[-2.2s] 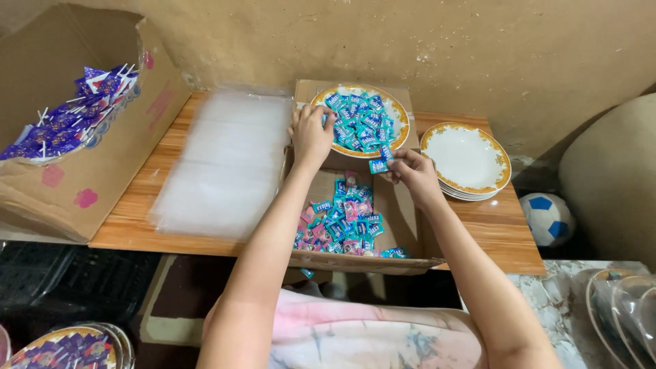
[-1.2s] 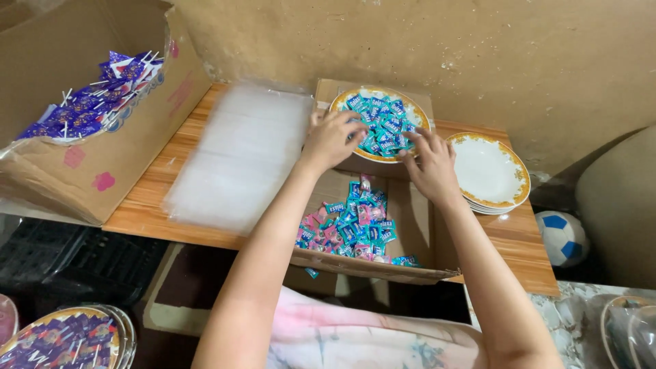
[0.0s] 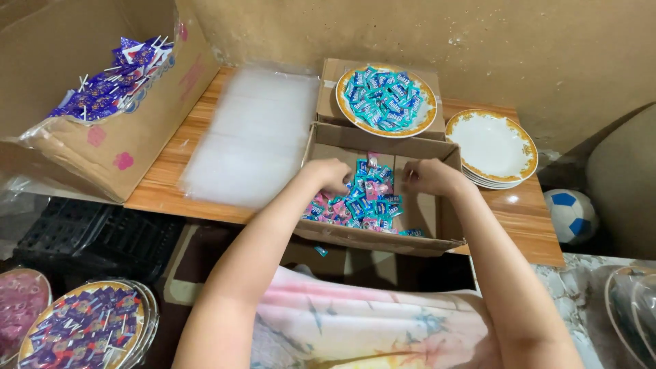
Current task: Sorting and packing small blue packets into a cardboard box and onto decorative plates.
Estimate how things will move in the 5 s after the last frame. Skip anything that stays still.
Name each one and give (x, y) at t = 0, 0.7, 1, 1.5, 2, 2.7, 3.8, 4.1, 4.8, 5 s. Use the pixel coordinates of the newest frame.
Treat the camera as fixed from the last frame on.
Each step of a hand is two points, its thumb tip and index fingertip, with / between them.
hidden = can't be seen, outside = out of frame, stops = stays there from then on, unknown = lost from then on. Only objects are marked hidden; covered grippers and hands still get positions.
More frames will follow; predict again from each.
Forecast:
blue candy packet: hidden hidden (345, 175) (338, 109) (357, 102) (360, 109) hidden hidden hidden hidden
blue candy packet: hidden hidden (393, 188) (397, 179) (425, 133) (416, 108) (402, 116) hidden hidden hidden
left hand: (346, 195)/(344, 185) (353, 198)/(349, 185) (346, 176)/(347, 171) (335, 114)/(339, 101) (363, 108)/(364, 94) (372, 112)/(368, 102) (334, 112)/(335, 105) (350, 149)/(352, 147) (340, 197)/(341, 184) (343, 178)/(343, 166)
right hand: (407, 184)/(404, 178) (386, 198)/(380, 186) (393, 188)/(388, 184) (397, 182)/(396, 176) (422, 133)/(419, 123) (425, 114)/(425, 107) (397, 117)/(401, 111) (427, 129)/(432, 123) (378, 217)/(370, 191) (383, 203)/(379, 196)

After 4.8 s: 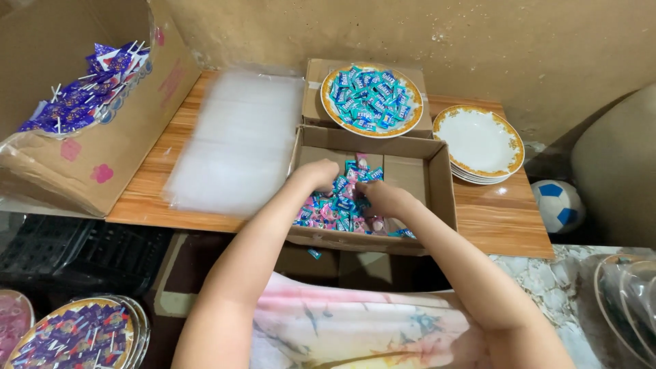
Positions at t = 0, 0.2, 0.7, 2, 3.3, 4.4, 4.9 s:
blue candy packet: hidden (331, 168) (338, 119) (347, 106) hidden hidden hidden
blue candy packet: hidden (373, 194) (379, 171) (412, 116) (390, 117) hidden hidden
left hand: (329, 199)/(329, 186) (331, 180)/(330, 167) (340, 120)/(332, 103) (352, 117)/(355, 100) (335, 103)/(334, 105) (352, 217)/(351, 183) (335, 190)/(333, 180)
right hand: (367, 218)/(359, 192) (372, 204)/(368, 197) (378, 177)/(375, 174) (415, 123)/(420, 116) (385, 120)/(396, 121) (374, 235)/(363, 190) (372, 206)/(366, 191)

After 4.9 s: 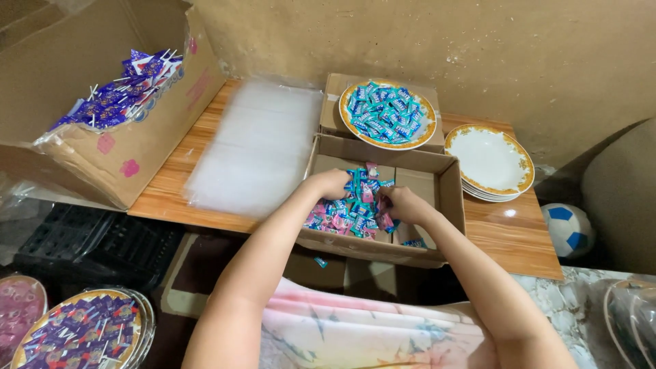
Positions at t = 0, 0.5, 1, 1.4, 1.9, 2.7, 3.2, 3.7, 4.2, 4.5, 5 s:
blue candy packet: hidden (344, 170) (350, 156) (342, 121) (359, 110) (363, 112) hidden hidden hidden hidden hidden
blue candy packet: hidden (397, 202) (397, 199) (399, 209) (409, 205) (401, 154) (437, 126) hidden hidden hidden hidden
left hand: (349, 195)/(348, 186) (348, 181)/(350, 172) (357, 163)/(360, 152) (355, 125)/(355, 115) (363, 115)/(355, 103) (359, 123)/(373, 105) (340, 123)/(351, 109) (346, 184)/(350, 175) (353, 196)/(370, 182) (355, 198)/(370, 185) (365, 183)/(370, 176)
right hand: (384, 213)/(379, 199) (390, 192)/(390, 186) (401, 191)/(398, 178) (400, 203)/(395, 196) (409, 197)/(401, 187) (412, 150)/(410, 146) (449, 129)/(448, 126) (442, 148)/(437, 145) (472, 152)/(461, 149) (416, 175)/(412, 170) (386, 196)/(387, 182)

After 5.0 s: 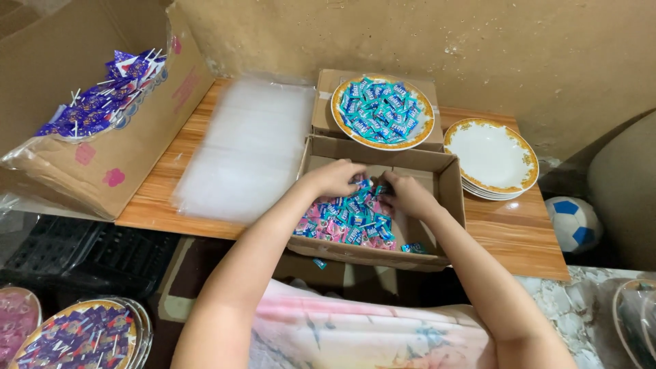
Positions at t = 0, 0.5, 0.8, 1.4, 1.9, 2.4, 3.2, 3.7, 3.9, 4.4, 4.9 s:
blue candy packet: (361, 182) (353, 114) (356, 124) hidden hidden hidden hidden hidden hidden hidden hidden
blue candy packet: (380, 190) (395, 160) (421, 141) (416, 130) (416, 130) (416, 130) (416, 130) (416, 130) (416, 130) (416, 130) hidden
blue candy packet: hidden hidden hidden hidden hidden hidden (360, 169) (351, 119) (354, 119) (363, 128) hidden
blue candy packet: hidden hidden hidden hidden hidden hidden (399, 169) (400, 166) (397, 163) (392, 167) (407, 144)
left hand: (359, 186)/(365, 178) (353, 124)/(354, 107) (351, 133)/(355, 134) (347, 176)/(353, 170) (335, 229)/(347, 200) (351, 196)/(355, 181) (357, 174)/(358, 167) (349, 131)/(356, 126) (345, 137)/(359, 121) (375, 129)/(372, 125) (349, 119)/(347, 116)
right hand: (382, 199)/(383, 184) (399, 161)/(399, 154) (426, 138)/(428, 134) (417, 188)/(415, 189) (403, 254)/(399, 239) (369, 212)/(373, 199) (393, 182)/(395, 181) (400, 176)/(401, 178) (399, 174)/(398, 172) (398, 164)/(394, 158) (410, 144)/(413, 134)

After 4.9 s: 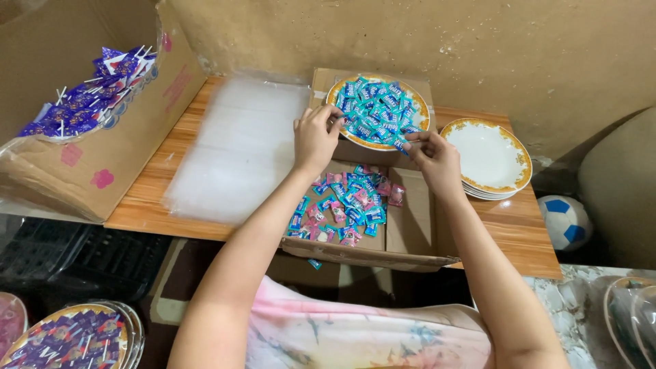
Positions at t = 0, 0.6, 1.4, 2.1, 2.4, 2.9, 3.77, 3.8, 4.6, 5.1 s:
blue candy packet: hidden hidden hidden hidden hidden (363, 214) (416, 124) (416, 123) (408, 115) hidden
left hand: (343, 121)/(342, 117) (349, 121)/(345, 122) (368, 136)/(361, 119) (364, 136)/(370, 119) (337, 193)/(344, 184) (342, 190)/(345, 194) (338, 200)/(343, 199) (337, 201)/(343, 199) (337, 136)/(344, 133) (328, 138)/(344, 122)
right hand: (406, 146)/(409, 136) (408, 147)/(410, 136) (381, 117)/(378, 103) (378, 132)/(373, 112) (385, 197)/(381, 188) (366, 229)/(359, 214) (427, 123)/(423, 116) (429, 122)/(422, 117) (418, 123)/(417, 112) (403, 154)/(403, 150)

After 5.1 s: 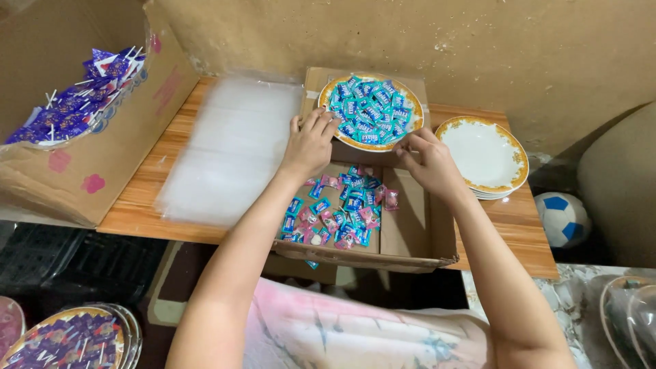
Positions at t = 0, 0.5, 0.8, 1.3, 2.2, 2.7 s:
blue candy packet: hidden hidden hidden (351, 162) (351, 128) (345, 120)
blue candy packet: hidden hidden hidden (373, 194) (416, 145) (410, 130)
left hand: (323, 137)/(338, 121) (323, 191)/(321, 183) (324, 191)/(326, 191) (346, 160)/(353, 158) (342, 157)/(354, 138) (344, 123)/(347, 116)
right hand: (398, 154)/(398, 150) (383, 202)/(378, 192) (369, 212)/(367, 197) (372, 208)/(373, 195) (423, 149)/(422, 139) (410, 137)/(409, 129)

